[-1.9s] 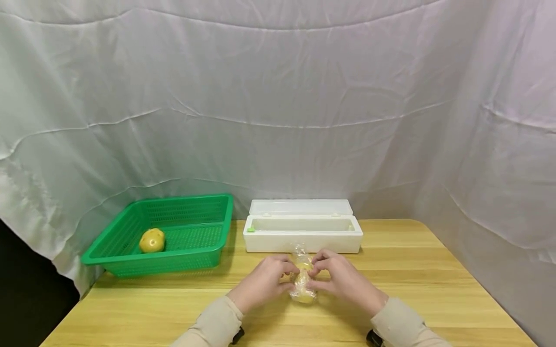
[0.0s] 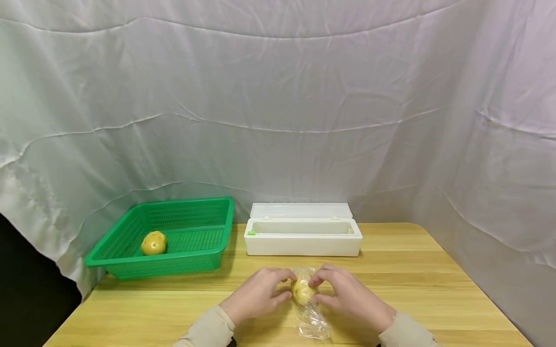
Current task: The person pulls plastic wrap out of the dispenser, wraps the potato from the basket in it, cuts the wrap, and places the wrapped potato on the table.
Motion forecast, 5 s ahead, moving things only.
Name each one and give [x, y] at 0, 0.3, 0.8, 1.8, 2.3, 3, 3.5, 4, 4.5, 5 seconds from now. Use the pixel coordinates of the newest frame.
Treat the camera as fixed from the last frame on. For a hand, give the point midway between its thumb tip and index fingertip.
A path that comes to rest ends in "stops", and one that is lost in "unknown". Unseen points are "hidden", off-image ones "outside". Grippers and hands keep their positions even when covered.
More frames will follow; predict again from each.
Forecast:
left hand: [296, 288] [294, 296] [297, 330] [295, 333] [301, 311] [298, 294] [297, 285] stops
right hand: [311, 292] [320, 303] [326, 337] [318, 327] [318, 304] [315, 289] [312, 281] [310, 284] stops

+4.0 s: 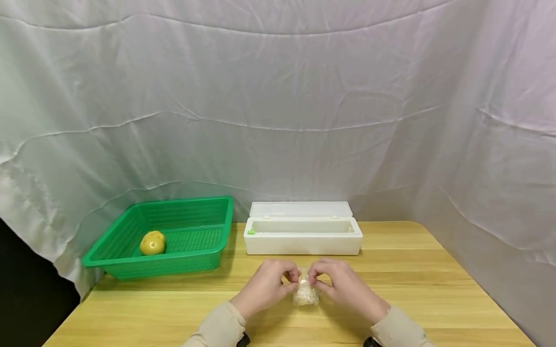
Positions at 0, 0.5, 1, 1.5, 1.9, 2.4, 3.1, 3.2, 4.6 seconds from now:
right hand: [311, 283] [305, 285] [309, 287] [307, 280] [305, 289] [307, 293] [308, 282] [310, 274] [309, 295]

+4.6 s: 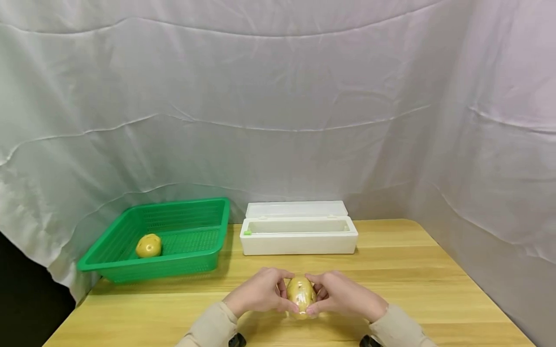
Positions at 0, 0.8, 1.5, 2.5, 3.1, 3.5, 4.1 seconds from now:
yellow potato in plastic wrap: [300, 294] [301, 295] [328, 277] [371, 249] stops
left hand: [298, 292] [294, 296] [283, 289] [264, 283] stops
right hand: [306, 294] [299, 295] [326, 277] [371, 247] [367, 247] stops

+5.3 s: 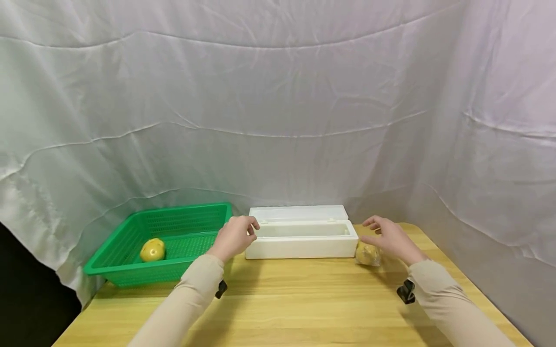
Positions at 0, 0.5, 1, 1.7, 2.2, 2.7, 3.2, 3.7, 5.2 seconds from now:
left hand: [259, 234] [260, 236] [255, 236] [257, 237] [256, 233] [253, 230] [254, 231] [251, 230] [254, 224]
right hand: [362, 232] [350, 232] [343, 233] [343, 234] [345, 233] [344, 229] [345, 229] [347, 229] [348, 220]

